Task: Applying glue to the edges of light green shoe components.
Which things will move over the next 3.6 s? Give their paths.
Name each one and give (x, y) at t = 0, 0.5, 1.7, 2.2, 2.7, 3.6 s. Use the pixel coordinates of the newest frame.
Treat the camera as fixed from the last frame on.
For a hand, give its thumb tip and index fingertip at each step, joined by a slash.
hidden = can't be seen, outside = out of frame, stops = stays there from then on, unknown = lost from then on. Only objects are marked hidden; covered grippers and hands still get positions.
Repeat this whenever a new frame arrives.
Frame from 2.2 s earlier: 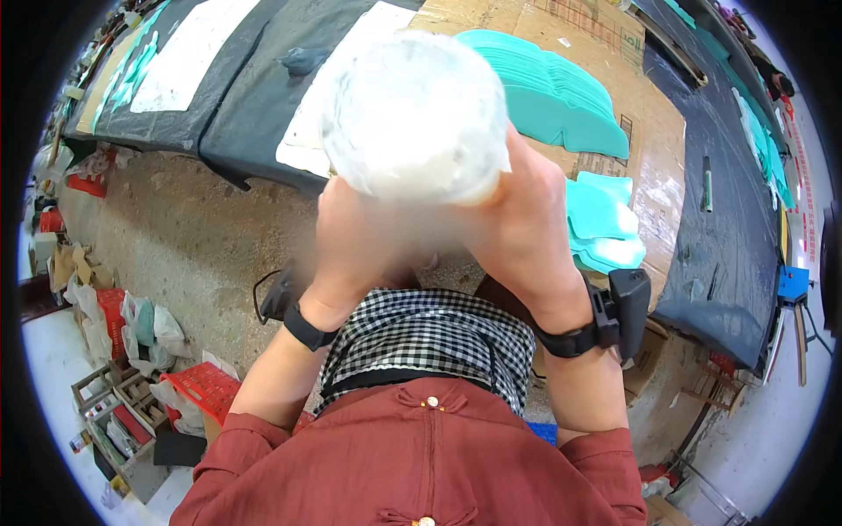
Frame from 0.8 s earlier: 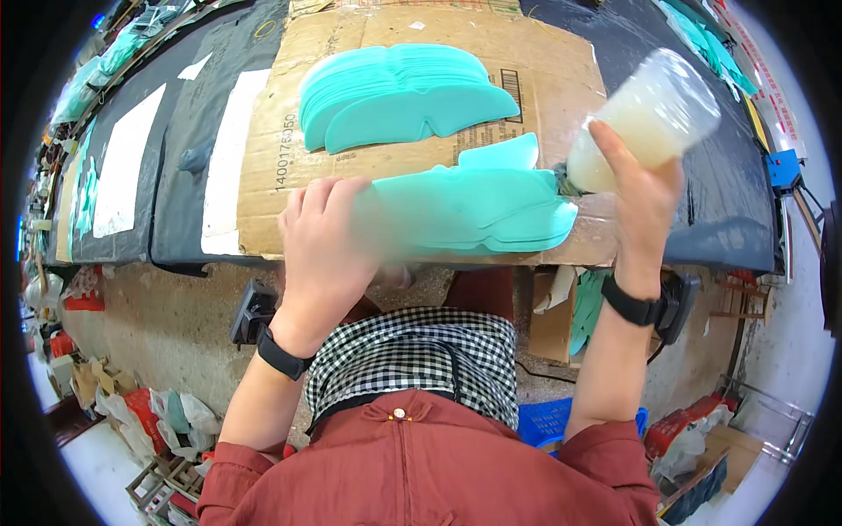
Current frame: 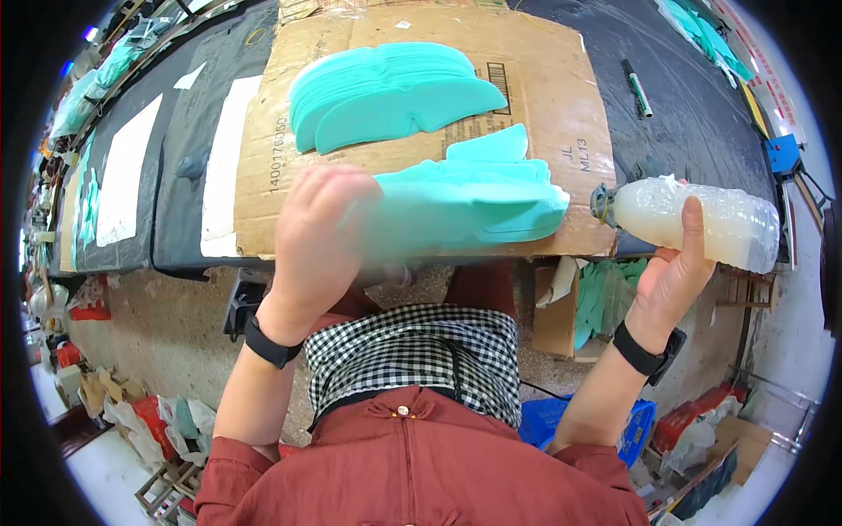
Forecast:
translucent plastic glue bottle: (691, 221) (504, 102) (485, 102) (333, 103) (550, 197) (497, 96)
left hand: (357, 202)/(365, 193) (374, 251)/(378, 230) (377, 251)/(383, 233) (333, 271)/(333, 257) (310, 260)/(308, 248) (302, 264)/(301, 252)
right hand: (693, 199)/(704, 185) (428, 169)/(466, 116) (397, 167)/(422, 131) (305, 183)/(326, 126) (458, 222)/(497, 155) (411, 151)/(444, 109)

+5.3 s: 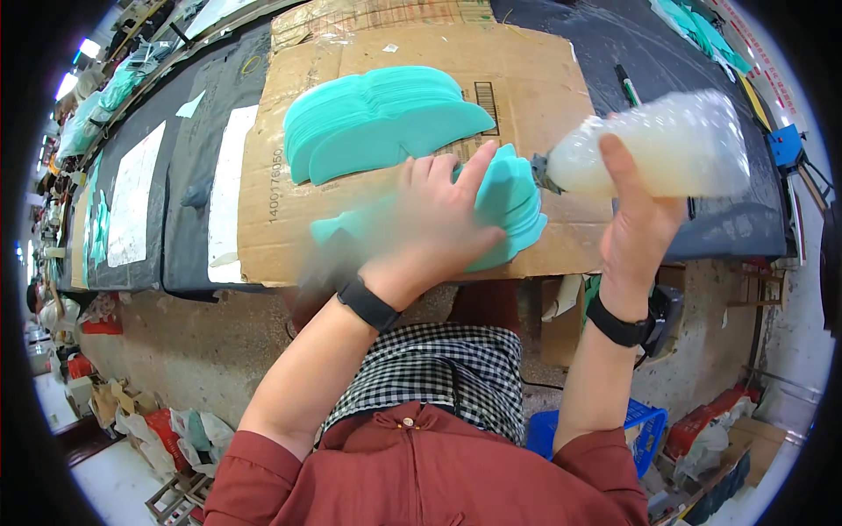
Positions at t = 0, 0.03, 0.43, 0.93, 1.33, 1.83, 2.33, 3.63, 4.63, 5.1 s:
translucent plastic glue bottle: (647, 151) (640, 139) (564, 157) (395, 214) (563, 152) (403, 223) (404, 181) (558, 133) (661, 195) (541, 124)
light green notched shoe piece: (401, 137) (401, 137) (401, 137) (401, 137) (401, 137) (401, 137) (401, 137) (401, 144) (447, 199) (437, 234)
left hand: (489, 236)/(486, 145) (488, 236)/(486, 145) (345, 152)/(317, 112) (335, 180)/(321, 161) (320, 179)/(319, 163) (309, 173)/(323, 163) (313, 172)/(331, 162) (327, 170)/(316, 171) (335, 234)/(340, 222) (357, 284)/(364, 273)
right hand: (608, 147)/(634, 124) (591, 140)/(617, 116) (478, 202)/(506, 139) (359, 216)/(361, 142) (498, 137)/(551, 109) (363, 214)/(367, 154) (343, 182)/(374, 116) (493, 130)/(547, 100) (712, 224)/(678, 145) (461, 172)/(493, 133)

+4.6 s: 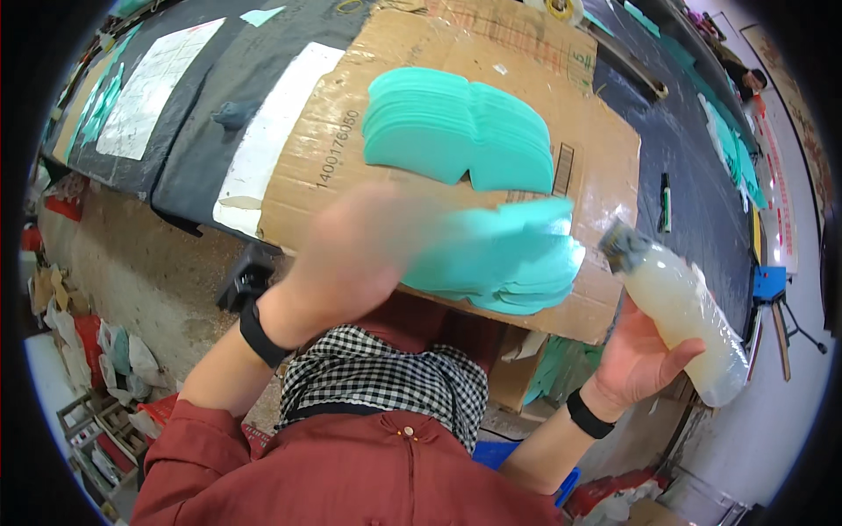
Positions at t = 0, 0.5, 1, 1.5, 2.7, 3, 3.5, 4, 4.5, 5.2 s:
translucent plastic glue bottle: (678, 313) (630, 230) (652, 188) (618, 245) (554, 161) (586, 155) (654, 215) (308, 284) (639, 312) (569, 251)
light green notched shoe piece: (489, 233) (457, 256) stops
left hand: (407, 237)/(424, 231) (393, 288)/(411, 283) (389, 292)/(406, 285) (386, 281)/(401, 272) (389, 297)/(419, 282) (389, 294)/(416, 283) (389, 291)/(412, 282) (318, 215)/(326, 183) (395, 164)/(381, 124) (382, 155)/(374, 126)
right hand: (707, 349)/(701, 280) (550, 234)/(587, 214) (605, 191)/(616, 179) (551, 240)/(586, 216) (467, 220)/(492, 187) (518, 178)/(537, 160) (599, 217)/(618, 205) (374, 277)/(408, 214) (606, 284)/(656, 274) (518, 220)/(572, 194)

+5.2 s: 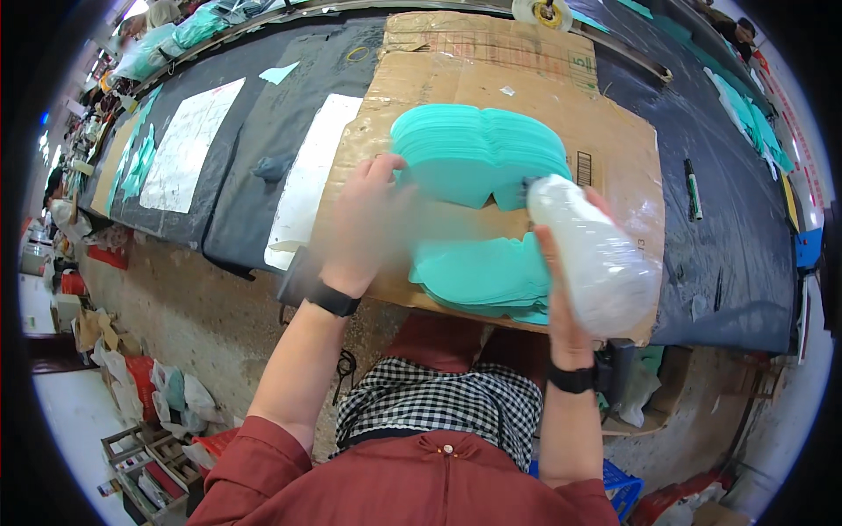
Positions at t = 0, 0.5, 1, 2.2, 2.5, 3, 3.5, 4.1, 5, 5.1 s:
translucent plastic glue bottle: (592, 252) (605, 267) (393, 271) (634, 264) (595, 247) (451, 282) (637, 233) (652, 229) (658, 210) (617, 194)
light green notched shoe piece: (483, 183) (483, 183) (483, 183) (481, 184) (467, 182) (486, 184) (483, 183) (483, 182) (500, 266) (459, 265)
left hand: (408, 190)/(397, 164) (400, 189)/(398, 166) (352, 184)/(363, 160) (419, 194)/(412, 172) (379, 146)/(404, 160) (358, 132)/(395, 154) (407, 176)/(414, 169) (399, 178)/(410, 172) (444, 306)/(462, 292) (442, 304)/(460, 292)
right hand: (539, 231)/(585, 197) (553, 245)/(590, 209) (403, 255)/(389, 213) (596, 240)/(635, 217) (541, 222)/(590, 189) (424, 256)/(440, 198) (582, 213)/(624, 188) (609, 218)/(637, 198) (601, 215)/(616, 200) (563, 218)/(583, 200)

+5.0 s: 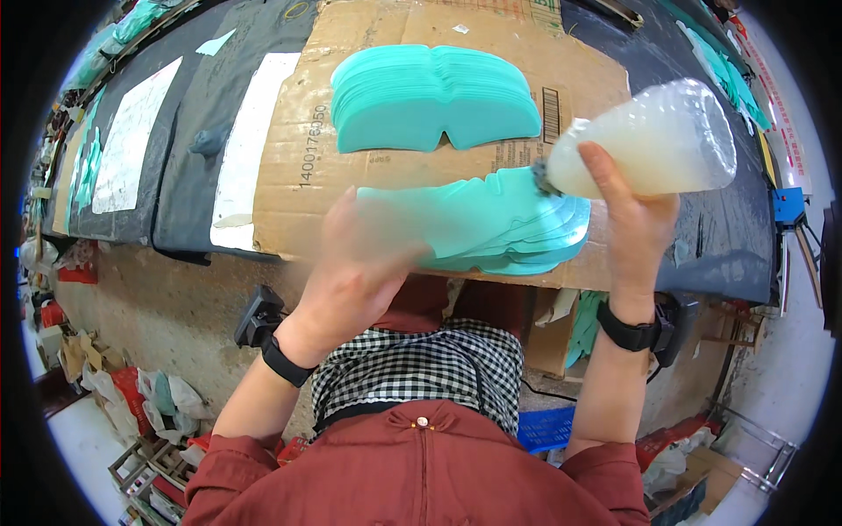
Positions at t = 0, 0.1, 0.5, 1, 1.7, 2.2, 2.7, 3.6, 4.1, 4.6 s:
translucent plastic glue bottle: (642, 145) (594, 126) (642, 113) (651, 94) (544, 168) (542, 192) (533, 87) (667, 158) (670, 233) (661, 228)
light green notched shoe piece: (463, 214) (416, 217) stops
left hand: (405, 264)/(423, 246) (403, 263)/(421, 247) (404, 260)/(418, 248) (402, 260)/(414, 248) (325, 228)/(310, 195) (310, 228)/(301, 202) (405, 272)/(420, 253) (494, 261)/(507, 145) (515, 256)/(552, 164) (513, 251)/(554, 172)
right hand: (577, 149)/(593, 134) (532, 154)/(554, 134) (592, 130)/(600, 119) (603, 108)/(610, 98) (435, 220)/(461, 173) (463, 221)/(487, 168) (465, 144)/(482, 126) (605, 174)/(617, 157) (698, 233)/(681, 211) (693, 240)/(672, 211)

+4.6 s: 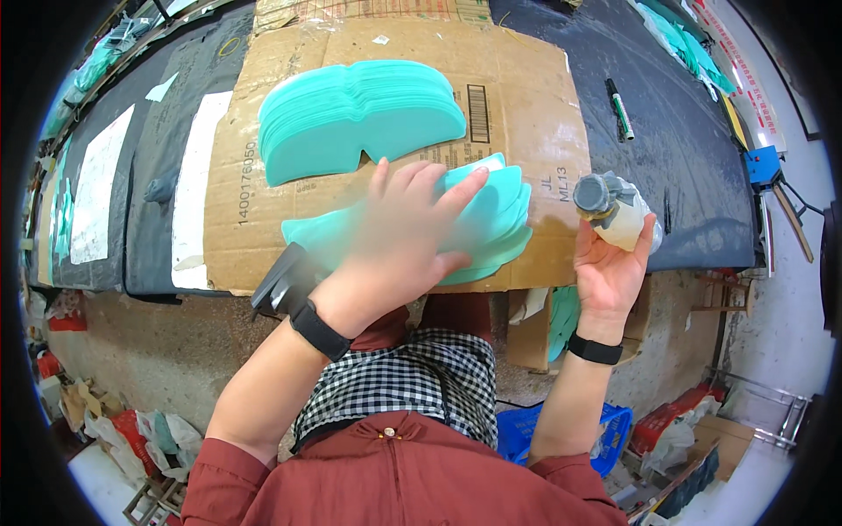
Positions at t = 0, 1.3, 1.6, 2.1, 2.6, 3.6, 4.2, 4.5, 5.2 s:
translucent plastic glue bottle: (616, 212) (580, 233) (580, 234) (578, 235) (500, 207) (393, 256) (279, 268) (437, 233) (356, 256)
left hand: (454, 258)/(482, 172) (532, 217)/(528, 227) (533, 217)/(530, 232) (476, 192)/(480, 205) (283, 163)/(254, 138) (289, 170)/(272, 163) (245, 171)/(243, 143) (279, 165)/(277, 137) (262, 161)/(269, 135)
right hand: (653, 219)/(626, 191) (621, 234)/(585, 202) (619, 235)/(582, 203) (624, 233)/(582, 197) (412, 202)/(473, 123) (366, 236)/(372, 187) (282, 250)/(253, 207) (403, 217)/(420, 157) (341, 235)/(331, 179)

